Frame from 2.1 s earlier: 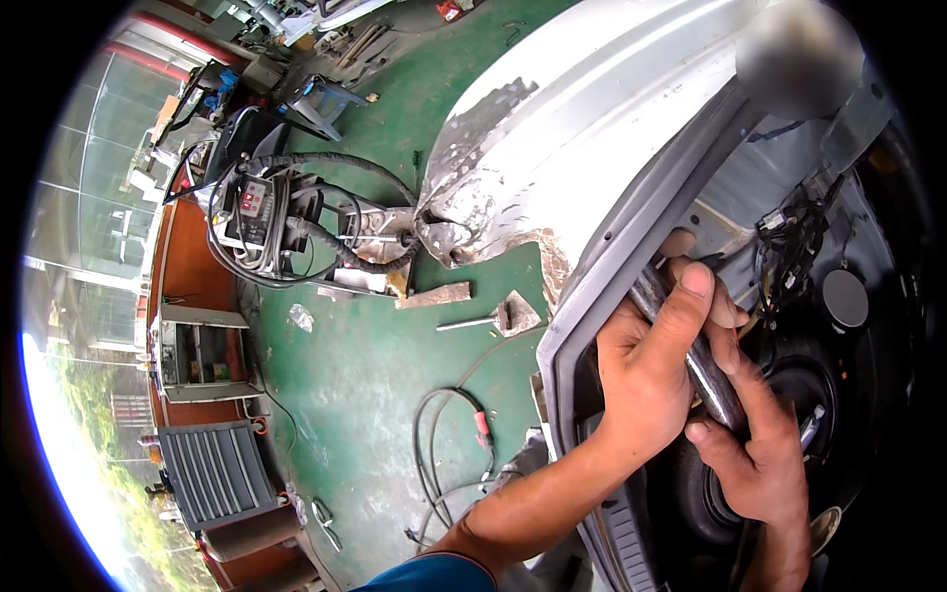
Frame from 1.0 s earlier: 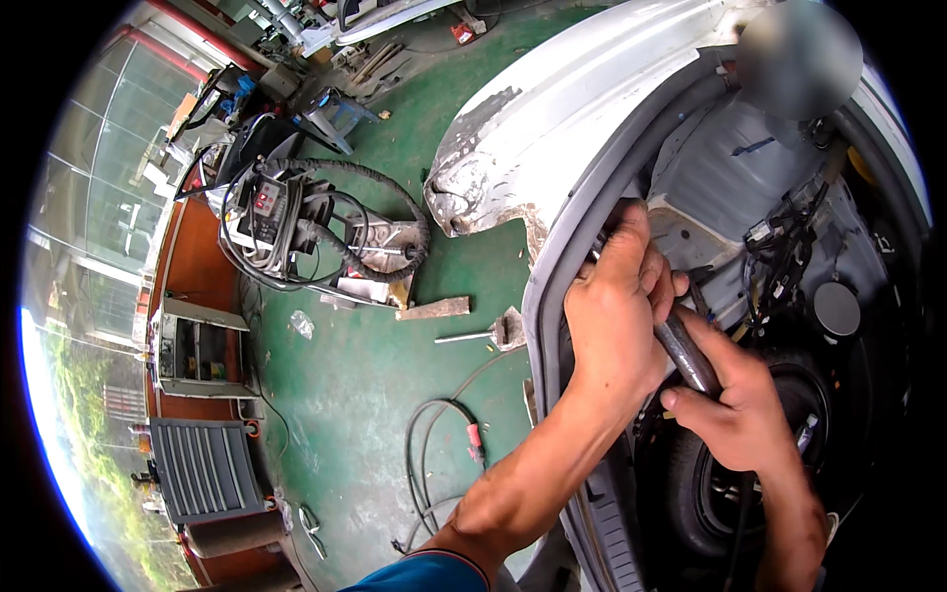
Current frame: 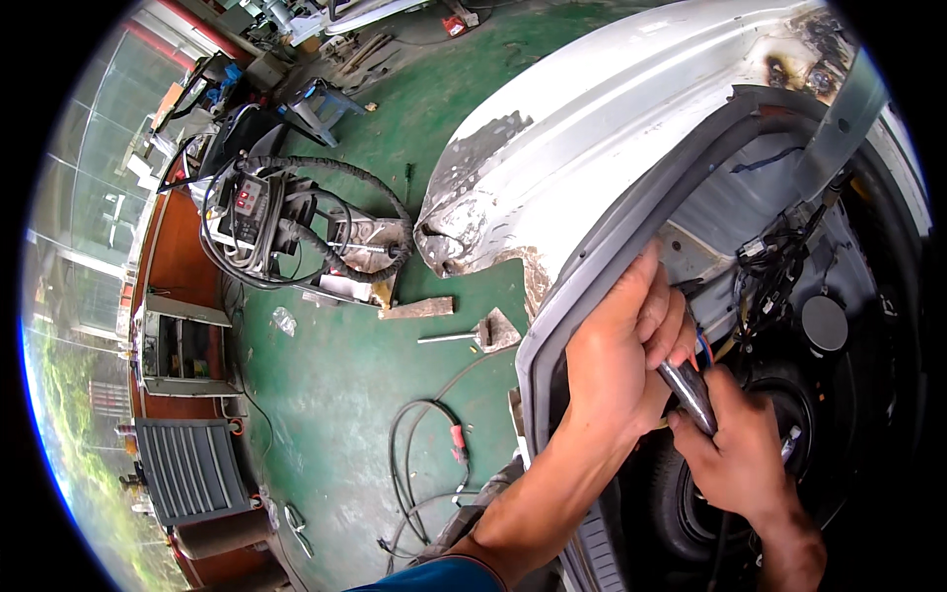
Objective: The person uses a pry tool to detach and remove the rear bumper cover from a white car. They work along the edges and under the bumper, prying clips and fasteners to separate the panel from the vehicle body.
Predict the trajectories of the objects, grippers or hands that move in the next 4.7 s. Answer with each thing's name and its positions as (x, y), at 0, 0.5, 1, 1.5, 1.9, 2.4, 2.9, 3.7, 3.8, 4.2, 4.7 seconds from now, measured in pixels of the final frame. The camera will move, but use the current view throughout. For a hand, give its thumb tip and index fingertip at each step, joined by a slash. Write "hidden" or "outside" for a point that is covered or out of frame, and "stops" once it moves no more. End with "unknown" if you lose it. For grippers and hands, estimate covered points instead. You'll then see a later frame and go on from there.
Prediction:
T-headed steel pry bar: (673, 373) (668, 369) (659, 368) (653, 362) (650, 367) (643, 371) (634, 374) (654, 345) (674, 361) (676, 418) (651, 383)
left hand: (639, 232)/(662, 256) (638, 241)/(654, 276) (638, 240)/(642, 283) (634, 252)/(651, 279) (636, 254)/(650, 277) (638, 265)/(650, 288) (641, 277)/(651, 293) (691, 359)/(695, 344) (693, 384)/(689, 360) (615, 484)/(628, 470) (614, 487)/(628, 471)
right hand: (676, 419)/(702, 406) (666, 406)/(689, 394) (653, 403)/(677, 387) (655, 404)/(679, 386) (642, 409)/(671, 391) (633, 427)/(664, 403) (612, 444)/(639, 410) (605, 468)/(622, 445) (612, 469)/(626, 448) (642, 456)/(646, 459) (631, 422)/(635, 425)

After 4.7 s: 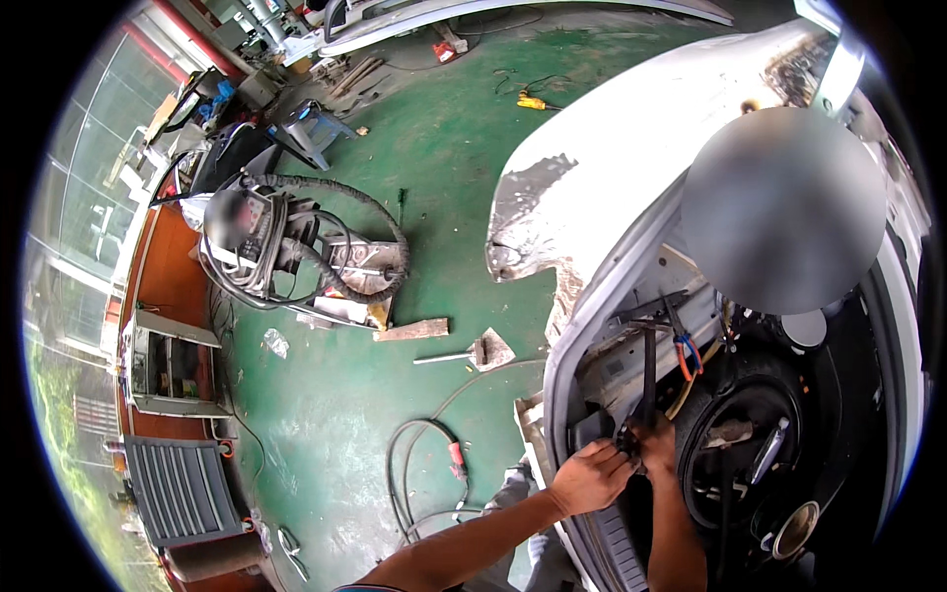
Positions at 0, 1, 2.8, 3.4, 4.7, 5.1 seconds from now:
T-headed steel pry bar: (648, 385) hidden (623, 342) (656, 265) (657, 259) (654, 269)
right hand: (633, 421)/(636, 424) (599, 367)/(608, 378) (603, 367)/(610, 371) (649, 311)/(658, 314) (640, 262)/(638, 237) (647, 272)/(657, 257)

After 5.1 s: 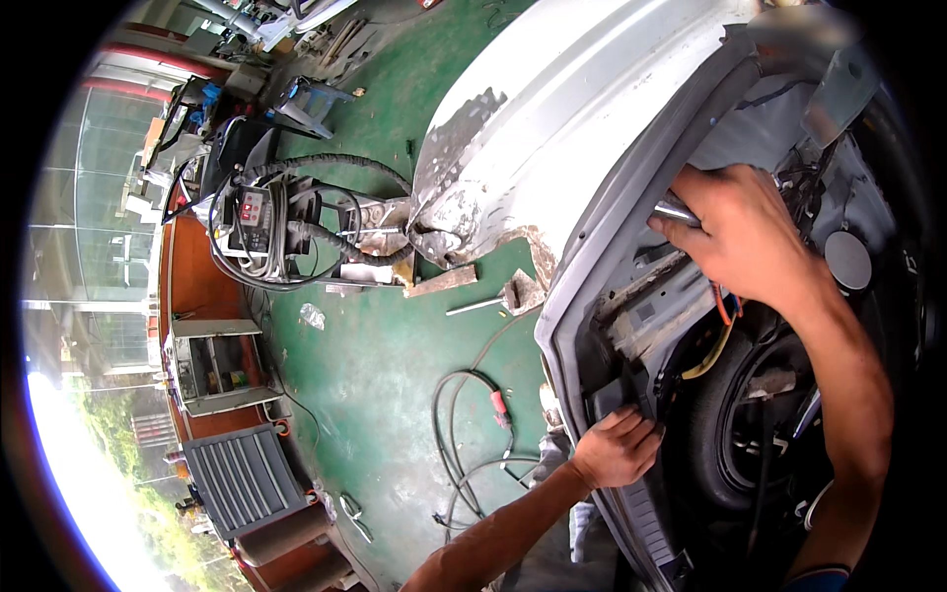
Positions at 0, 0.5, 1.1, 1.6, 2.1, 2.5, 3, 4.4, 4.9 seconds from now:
T-headed steel pry bar: (673, 212) (662, 209) (666, 222) (659, 221) (662, 225) hidden hidden (674, 264) hidden
right hand: (664, 215)/(676, 194) (654, 218)/(654, 193) (663, 224)/(677, 205) (658, 231)/(671, 209) (637, 234)/(641, 200) (663, 198)/(666, 183) (655, 230)/(645, 203) (660, 262)/(645, 236) (688, 202)/(683, 187)

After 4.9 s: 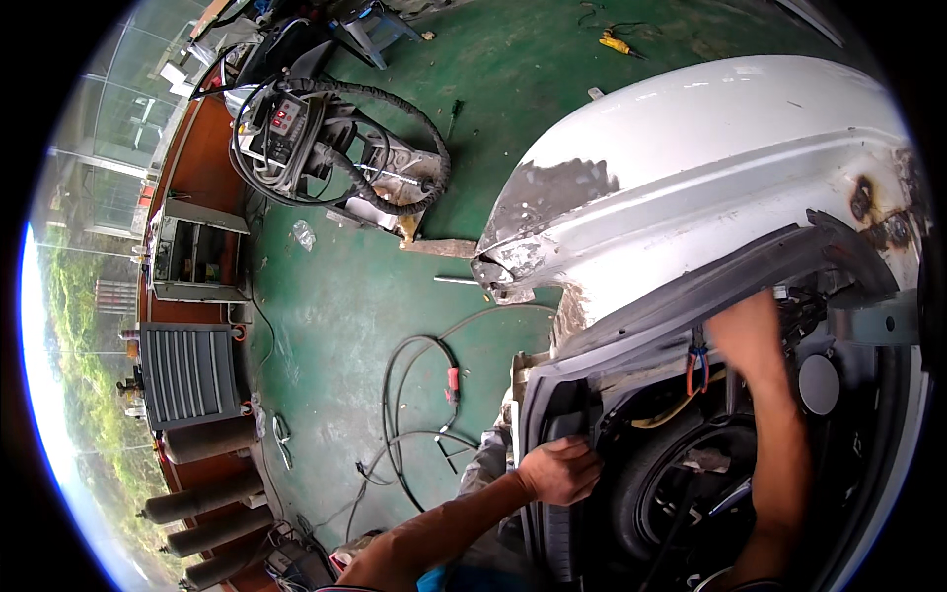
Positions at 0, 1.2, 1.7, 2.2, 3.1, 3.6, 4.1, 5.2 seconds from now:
T-headed steel pry bar: hidden (668, 342) (662, 344) (660, 353) (626, 318) (608, 330) (618, 351) (612, 337)
right hand: (697, 294)/(698, 278) (653, 354)/(649, 322) (637, 369)/(630, 331) (642, 374)/(637, 336) (598, 326)/(618, 304) (613, 331)/(623, 319) (617, 356)/(625, 339) (601, 345)/(609, 304)

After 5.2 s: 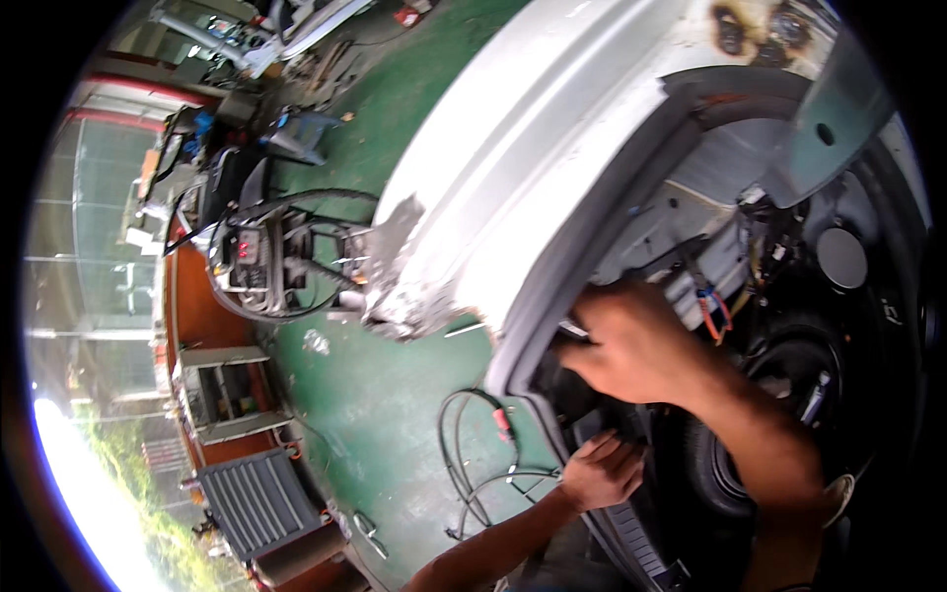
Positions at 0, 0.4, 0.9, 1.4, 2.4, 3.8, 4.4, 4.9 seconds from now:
T-headed steel pry bar: (573, 329) (569, 339) (713, 338) (725, 430) (645, 290) (595, 268) (644, 271) (635, 265)
left hand: (638, 464)/(642, 450) (636, 466)/(637, 456) (692, 477)/(689, 436) (659, 416)/(673, 399) (600, 279)/(603, 260) (613, 264)/(611, 258) (622, 271)/(617, 258) (614, 269)/(608, 259)
right hand: (564, 341)/(556, 298) (569, 361)/(591, 341) (686, 365)/(690, 366) (849, 413)/(813, 383) (702, 241)/(696, 251) (645, 223)/(641, 214) (657, 228)/(653, 220) (646, 221)/(642, 213)

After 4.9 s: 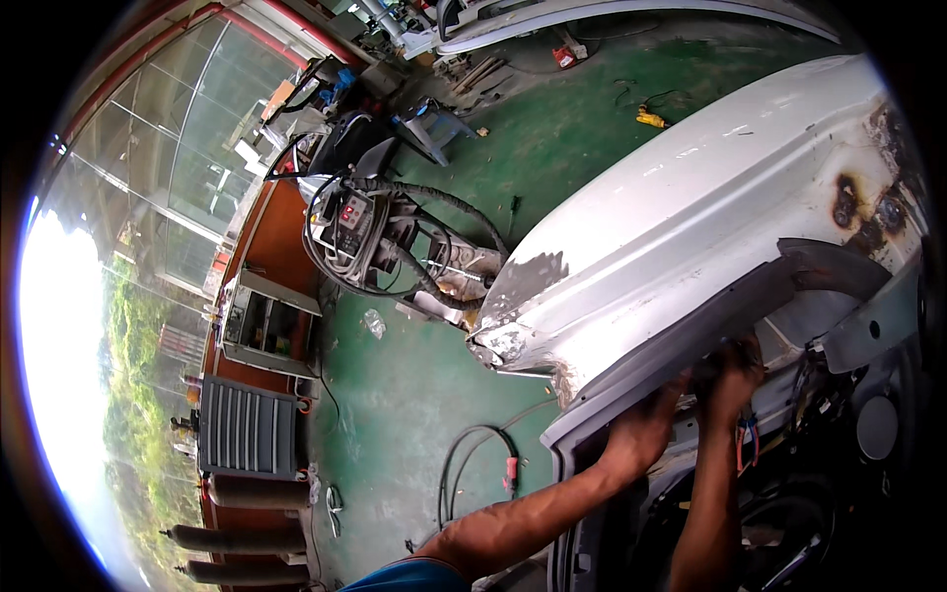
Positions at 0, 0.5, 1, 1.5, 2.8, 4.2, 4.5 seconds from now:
T-headed steel pry bar: (698, 376) (698, 367) (706, 366) (648, 352) (757, 391) stops
left hand: (681, 373)/(678, 362) (685, 378)/(673, 361) (570, 509)/(582, 487) (456, 367)/(444, 323) (705, 415)/(703, 408) (474, 408)/(495, 428) (465, 379)/(483, 414)
right hand: (722, 339)/(722, 330) (721, 335)/(721, 323) (728, 330)/(727, 323) (715, 334)/(713, 327) (779, 431)/(775, 431) (401, 503)/(458, 489) (394, 497)/(450, 479)

